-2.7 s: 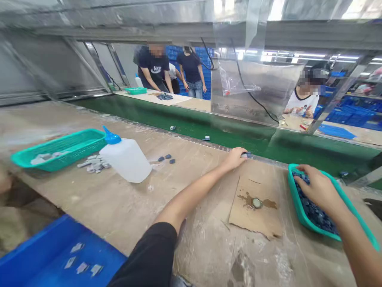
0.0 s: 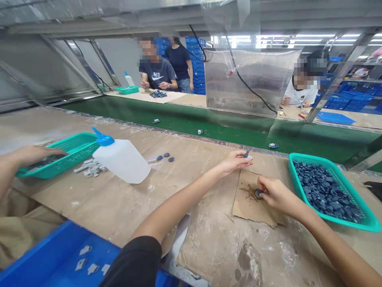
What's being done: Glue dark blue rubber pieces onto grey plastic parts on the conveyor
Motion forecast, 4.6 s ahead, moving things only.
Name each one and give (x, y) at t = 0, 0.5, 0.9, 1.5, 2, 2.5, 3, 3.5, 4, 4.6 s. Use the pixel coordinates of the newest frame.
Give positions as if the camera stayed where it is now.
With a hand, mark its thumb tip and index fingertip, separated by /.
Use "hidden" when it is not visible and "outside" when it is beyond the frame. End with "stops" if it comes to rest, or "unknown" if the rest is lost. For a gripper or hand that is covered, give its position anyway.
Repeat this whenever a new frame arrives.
grey and blue plastic part: (247, 155) (273, 166) (281, 169) (263, 146) (257, 143) stops
grey and blue plastic part: (201, 132) (201, 132) (201, 132) (201, 132) (216, 138) (230, 144) (234, 155) (240, 163) (239, 165) (244, 166)
dark blue rubber piece: (258, 193) (277, 166) (271, 170) (265, 149) hidden hidden hidden hidden hidden hidden
dark blue rubber piece: hidden hidden hidden hidden hidden hidden (287, 170) (266, 188) (259, 194) (264, 188)
left hand: (254, 161)/(252, 158) (267, 172)/(266, 171) (268, 177)/(267, 177) (263, 153)/(263, 151) (232, 140)/(233, 139) (234, 146)/(233, 143) (239, 156)/(234, 154) (245, 168)/(243, 159) (248, 168)/(243, 162) (250, 173)/(245, 164)
right hand: (264, 194)/(265, 192) (280, 166)/(294, 166) (270, 173)/(284, 170) (287, 165)/(289, 167) (305, 175)/(298, 176) (309, 169)/(305, 168) (285, 173)/(284, 168) (267, 188)/(265, 189) (267, 194)/(265, 196) (265, 187)/(269, 190)

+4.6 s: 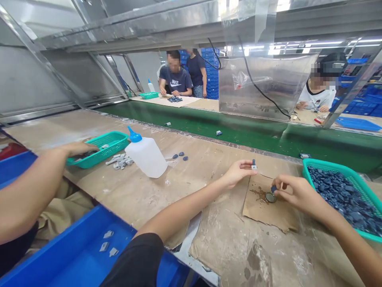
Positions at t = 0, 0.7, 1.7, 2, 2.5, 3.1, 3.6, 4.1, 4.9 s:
grey and blue plastic part: (254, 165) (267, 174) (259, 191) (254, 190) (274, 182) (266, 135) (269, 142) stops
grey and blue plastic part: (219, 132) (219, 132) (219, 132) (219, 132) (219, 132) (219, 132) (236, 142) (254, 152) (255, 160)
dark blue rubber piece: (273, 189) (270, 177) (280, 189) (278, 188) (279, 188) hidden hidden hidden hidden
left hand: (260, 173)/(254, 164) (268, 187)/(265, 179) (276, 198)/(274, 183) (276, 199)/(273, 183) (272, 188)/(276, 183) (251, 145)/(250, 143) (267, 146)/(273, 146) (254, 153)/(254, 149) (258, 163)/(255, 158)
right hand: (275, 189)/(279, 191) (272, 180)/(288, 179) (278, 187)/(280, 188) (278, 188)/(282, 189) (282, 189)/(287, 187) (319, 176)/(308, 172) (314, 182)/(312, 181) (310, 172)/(311, 173) (275, 195)/(276, 190)

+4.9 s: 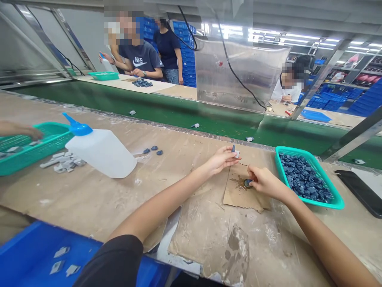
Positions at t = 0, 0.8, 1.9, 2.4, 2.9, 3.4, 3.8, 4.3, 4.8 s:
grey and blue plastic part: (235, 151) (249, 161) (265, 145) (263, 139) stops
grey and blue plastic part: (196, 125) (196, 125) (196, 125) (217, 132) (235, 139) (233, 150) (228, 155) (225, 160) (231, 161)
dark blue rubber piece: (249, 183) (254, 162) (261, 149) hidden hidden hidden hidden hidden hidden
dark blue rubber piece: hidden hidden hidden hidden hidden (286, 155) (251, 180) (249, 177) (245, 165)
left hand: (238, 154)/(235, 150) (253, 170)/(253, 167) (255, 152)/(258, 146) (235, 134)/(236, 131) (229, 135)/(228, 142) (230, 157)/(233, 149) (234, 153)/(236, 158) (240, 167)/(239, 163) (244, 173)/(243, 167)
right hand: (254, 182)/(254, 179) (255, 164)/(268, 163) (273, 152)/(276, 153) (294, 164)/(283, 158) (292, 160)/(289, 161) (287, 150)/(286, 152) (254, 181)/(249, 180) (251, 177)/(249, 177) (245, 167)/(257, 163)

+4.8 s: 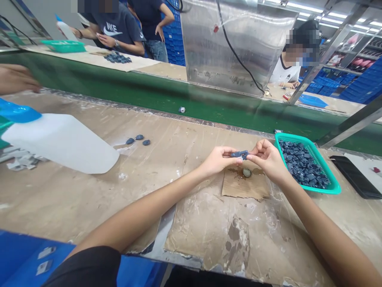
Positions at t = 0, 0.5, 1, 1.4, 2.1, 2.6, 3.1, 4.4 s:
grey and blue plastic part: (238, 154) (261, 143) (255, 121) (255, 121) (255, 121) (255, 121) (255, 121) hidden
grey and blue plastic part: (182, 109) (182, 109) (182, 109) (212, 110) (237, 140) (239, 149) (245, 151) (239, 117)
dark blue rubber piece: (245, 155) (254, 146) hidden hidden hidden hidden hidden hidden
dark blue rubber piece: hidden hidden hidden hidden (246, 171) (247, 171) (250, 152) hidden
left hand: (244, 163)/(243, 157) (250, 148)/(249, 145) (219, 116)/(217, 111) (209, 119)/(210, 111) (238, 147)/(238, 139) (240, 155)/(241, 146) (243, 157)/(247, 147) (229, 123)/(227, 118)
right hand: (245, 157)/(259, 152) (267, 145)/(268, 140) (287, 152)/(282, 151) (290, 145)/(284, 143) (255, 171)/(249, 169) (253, 172)/(252, 170) (252, 152)/(262, 146) (292, 160)/(282, 157)

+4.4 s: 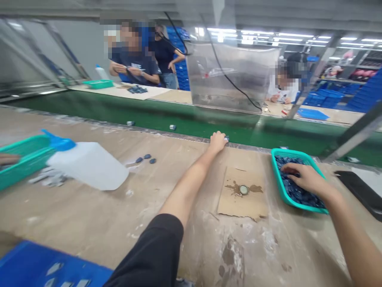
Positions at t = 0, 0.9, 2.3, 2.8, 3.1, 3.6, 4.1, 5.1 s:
grey and blue plastic part: (226, 139) (259, 146) stops
grey and blue plastic part: (173, 127) hidden (229, 161) (235, 167) (240, 171) (241, 164) (221, 136) (262, 144)
grey and blue plastic part: (130, 123) (130, 123) (130, 123) (130, 123) (130, 123) (130, 123) (130, 123) (223, 154)
dark blue rubber piece: hidden hidden (243, 184) (251, 168) (248, 169) (247, 161) hidden hidden
left hand: (227, 140)/(225, 135) (187, 130)/(186, 128) (232, 161)/(234, 157) (242, 172)/(242, 167) (246, 177)/(246, 174) (246, 169)/(246, 167) (220, 135)/(218, 133) (224, 160)/(227, 153)
right hand: (288, 175)/(279, 171) (284, 168)/(282, 164) (247, 186)/(246, 181) (252, 171)/(260, 164) (249, 171)/(260, 163) (248, 166)/(258, 166) (282, 173)/(276, 170) (255, 178)/(252, 175)

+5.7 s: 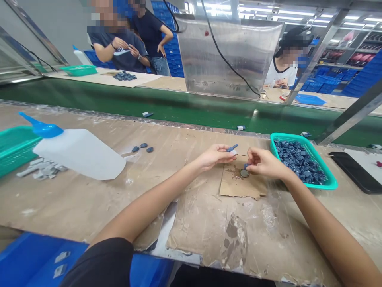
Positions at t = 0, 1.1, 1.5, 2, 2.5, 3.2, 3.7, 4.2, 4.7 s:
grey and blue plastic part: (232, 149) (243, 135) (231, 120) stops
grey and blue plastic part: (147, 114) (147, 114) (147, 114) (173, 112) (194, 110) (220, 142) (237, 152) (235, 151) (240, 151)
dark blue rubber piece: (246, 166) (249, 149) (230, 124) hidden hidden hidden hidden hidden hidden
dark blue rubber piece: hidden hidden hidden hidden (271, 143) (244, 172) (249, 153) (246, 153) (249, 153)
left hand: (236, 156)/(235, 152) (245, 157)/(247, 152) (228, 127)/(228, 124) (188, 120)/(183, 114) (193, 115)/(198, 115) (230, 148)/(232, 146) (244, 161)/(245, 159) (245, 160)/(244, 160) (249, 160)/(245, 160)
right hand: (248, 168)/(252, 161) (246, 153)/(259, 155) (283, 153)/(278, 152) (283, 144)/(283, 142) (273, 142)/(270, 139) (251, 171)/(244, 173) (250, 155)/(257, 145) (244, 157)/(255, 149) (242, 162)/(249, 158)

